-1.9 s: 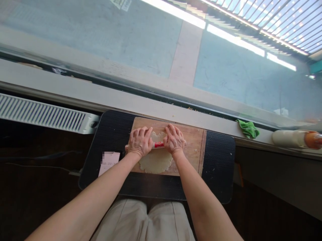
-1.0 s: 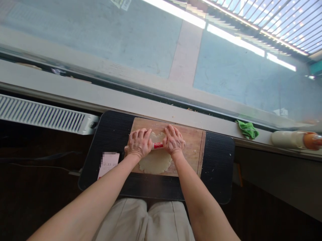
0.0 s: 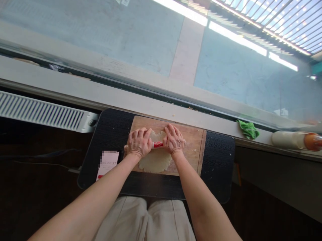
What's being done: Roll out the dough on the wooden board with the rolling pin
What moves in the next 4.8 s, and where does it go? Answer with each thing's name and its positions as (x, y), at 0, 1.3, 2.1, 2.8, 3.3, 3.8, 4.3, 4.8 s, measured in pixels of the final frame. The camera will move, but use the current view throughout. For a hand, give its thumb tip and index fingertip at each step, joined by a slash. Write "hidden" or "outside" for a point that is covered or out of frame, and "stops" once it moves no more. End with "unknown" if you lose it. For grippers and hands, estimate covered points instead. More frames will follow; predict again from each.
wooden rolling pin with red label: (155, 145) (155, 146) (155, 140) (155, 141) (155, 142) (155, 149) (163, 157) (165, 153)
left hand: (151, 140)/(152, 130) (151, 141)/(152, 132) (150, 133)/(149, 126) (150, 133)/(149, 122) (150, 132)/(150, 123) (144, 151)/(146, 146) (167, 146)/(169, 136) (170, 143)/(172, 137)
right hand: (166, 138)/(165, 129) (167, 139)/(166, 129) (168, 129)/(168, 121) (168, 131)/(169, 121) (168, 130)/(169, 121) (178, 154)/(174, 147) (174, 169)/(176, 163) (172, 165)/(174, 157)

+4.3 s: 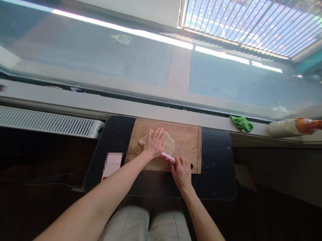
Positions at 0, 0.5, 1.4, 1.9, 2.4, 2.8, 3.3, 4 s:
wooden rolling pin with red label: (162, 154) (164, 150) (165, 150) (166, 150) (170, 142) (168, 147) (168, 146) (170, 142)
left hand: (165, 142)/(166, 134) (168, 139)/(169, 135) (169, 145)/(170, 135) (173, 143)/(172, 133) (179, 129)/(179, 122) (171, 138)/(173, 129) (172, 136)/(173, 128) (173, 133)/(176, 124)
right hand: (174, 165)/(175, 159) (172, 161)/(174, 154) (169, 158)/(175, 147) (169, 156)/(176, 144) (172, 150)/(181, 138) (169, 154)/(176, 143) (170, 153)/(177, 141) (170, 149)/(179, 138)

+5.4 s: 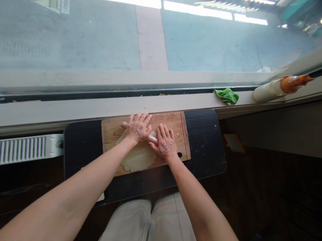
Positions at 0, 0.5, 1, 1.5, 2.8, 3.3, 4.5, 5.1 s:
wooden rolling pin with red label: (149, 137) (150, 136) (148, 136) (146, 139) (125, 164) (123, 164) (122, 161) (121, 159)
left hand: (151, 127)/(152, 117) (152, 123)/(153, 114) (151, 124)/(151, 115) (145, 126)/(146, 117) (117, 179)/(110, 168) (116, 175)/(115, 165) (121, 169)/(117, 161) (120, 169)/(117, 160)
right hand: (151, 144)/(158, 129) (151, 140)/(157, 127) (149, 142)/(156, 128) (147, 144)/(152, 131) (121, 152)/(117, 146) (123, 155)/(119, 147) (117, 150)/(112, 143) (117, 148)/(110, 140)

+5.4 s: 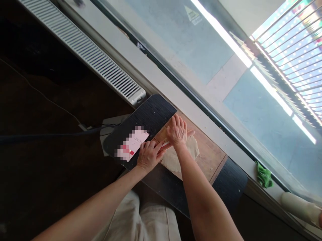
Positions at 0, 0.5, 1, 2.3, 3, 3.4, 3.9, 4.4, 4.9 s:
wooden rolling pin with red label: (169, 145) (169, 143) (170, 144) (171, 144) (172, 147) (172, 145) (172, 143) (172, 141) (171, 138)
left hand: (164, 151)/(164, 142) (165, 150)/(164, 142) (165, 151)/(165, 143) (167, 151)/(168, 141) (167, 154)/(170, 143) (168, 151)/(168, 140) (170, 148)/(167, 136) (171, 147)/(167, 134) (169, 141)/(164, 128)
right hand: (171, 128)/(173, 118) (168, 124)/(172, 116) (172, 126)/(174, 119) (175, 126)/(177, 119) (180, 134)/(180, 126) (178, 129)/(177, 123) (176, 127)/(175, 121) (173, 129)/(172, 121) (169, 120)/(170, 111)

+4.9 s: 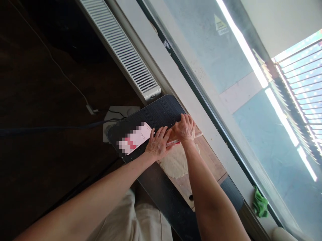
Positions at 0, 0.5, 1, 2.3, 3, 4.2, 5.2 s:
wooden rolling pin with red label: (176, 142) (177, 143) (179, 151) (177, 159) (176, 159) (174, 161) (177, 158)
left hand: (174, 144)/(172, 130) (173, 145)/(174, 133) (178, 154)/(183, 145) (172, 162)/(179, 153) (182, 150)/(187, 143) (180, 152)/(185, 142) (178, 152)/(186, 144)
right hand: (178, 123)/(182, 115) (184, 129)/(186, 121) (194, 152)/(197, 143) (188, 170)/(189, 161) (183, 163)/(189, 155) (182, 164)/(187, 156) (187, 162)/(194, 155)

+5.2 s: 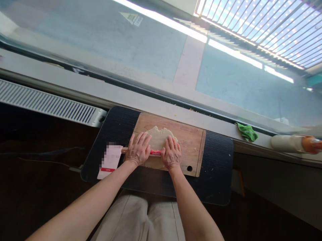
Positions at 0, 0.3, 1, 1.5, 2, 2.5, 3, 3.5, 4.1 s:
wooden rolling pin with red label: (152, 152) (153, 145) (152, 147) (152, 147) (165, 155) (170, 151) (166, 153) stops
left hand: (150, 146)/(152, 136) (151, 133)/(152, 124) (151, 138)/(151, 127) (148, 134)/(147, 126) (167, 141)/(171, 135) (179, 136)/(180, 129) (169, 146)/(175, 138) (172, 147)/(177, 138) (174, 144)/(179, 136)
right hand: (164, 148)/(166, 139) (166, 136)/(166, 129) (165, 141)/(167, 132) (167, 142)/(167, 135) (173, 171)/(175, 165) (172, 162)/(178, 154) (172, 161)/(177, 154) (175, 159)/(182, 152) (177, 156)/(184, 150)

